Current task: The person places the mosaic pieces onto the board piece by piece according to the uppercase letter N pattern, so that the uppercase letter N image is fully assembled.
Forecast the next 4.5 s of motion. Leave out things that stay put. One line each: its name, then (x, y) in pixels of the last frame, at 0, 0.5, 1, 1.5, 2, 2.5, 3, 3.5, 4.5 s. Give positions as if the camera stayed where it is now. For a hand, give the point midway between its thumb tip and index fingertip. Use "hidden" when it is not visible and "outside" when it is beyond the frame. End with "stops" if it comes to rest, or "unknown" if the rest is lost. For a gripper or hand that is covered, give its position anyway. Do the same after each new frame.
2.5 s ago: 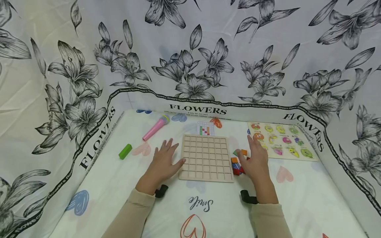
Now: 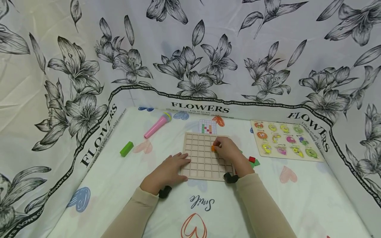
orange square tile: (245, 160) (245, 160) (245, 160) (245, 160) (245, 160) (245, 158) (219, 149) (214, 153) (214, 154)
right hand: (210, 148) (209, 149) (215, 144) (242, 157) (240, 162) (240, 158) (215, 148) (210, 151) (214, 151)

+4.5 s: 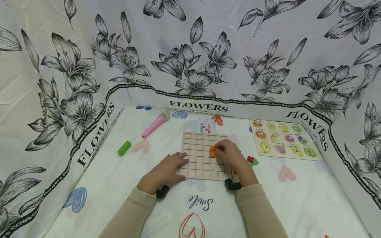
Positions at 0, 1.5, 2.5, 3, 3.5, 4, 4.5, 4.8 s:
orange square tile: hidden (236, 159) (213, 160) stops
red square tile: (250, 159) (250, 159) (250, 159) (250, 159) (250, 159) (250, 158) (246, 156) (216, 162)
right hand: (212, 150) (232, 158) (209, 158) (209, 160) (230, 152) (244, 159) (238, 157) (213, 162)

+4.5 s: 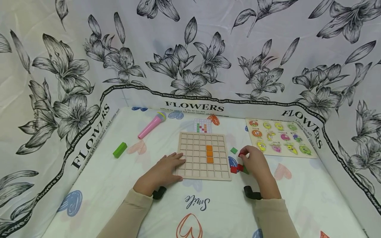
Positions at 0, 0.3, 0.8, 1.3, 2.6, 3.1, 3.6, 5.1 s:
red square tile: (242, 155) (213, 161) (210, 165) stops
red square tile: (240, 167) (240, 167) (240, 167) (240, 167) (240, 167) (237, 163) (206, 156) (203, 160)
right hand: (235, 157) (209, 162) (206, 166) (205, 167) (236, 169) (233, 164) (203, 156) (217, 149)

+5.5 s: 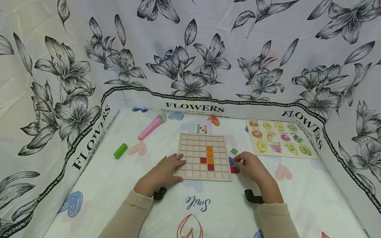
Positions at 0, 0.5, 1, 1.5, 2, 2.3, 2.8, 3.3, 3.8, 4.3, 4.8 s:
red square tile: (234, 170) (234, 169) (235, 168) (208, 151) (196, 150) (196, 154) stops
green square tile: (252, 161) (252, 161) (252, 161) (252, 161) (252, 161) (252, 161) (252, 161) (252, 161) (251, 161) (253, 160) (202, 146)
right hand: (230, 164) (228, 171) (230, 168) (205, 151) (192, 150) (192, 153) (192, 153) (236, 151) (248, 161) (249, 159) (199, 145)

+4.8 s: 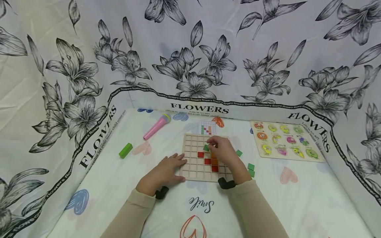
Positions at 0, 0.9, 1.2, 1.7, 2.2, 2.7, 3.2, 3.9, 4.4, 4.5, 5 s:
green square tile: (207, 147) (194, 149) stops
green square tile: (239, 153) (239, 153) (239, 153) (238, 153) (238, 153) (238, 152) (205, 149) (193, 154) stops
right hand: (204, 145) (190, 148) (190, 149) (211, 144) (237, 152) (235, 153) (202, 149) (190, 152) (190, 154) stops

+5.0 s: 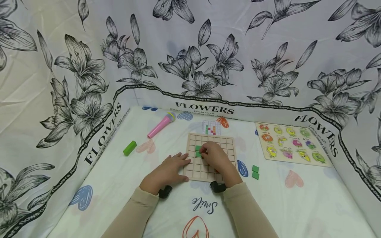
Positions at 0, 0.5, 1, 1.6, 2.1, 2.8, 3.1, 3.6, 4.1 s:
green square tile: (255, 169) (255, 169) (257, 168) (256, 168) (227, 162) (197, 158) stops
right hand: (197, 155) (213, 150) (249, 168) (251, 169) (223, 160) (193, 157) (193, 160) (193, 159) (231, 156)

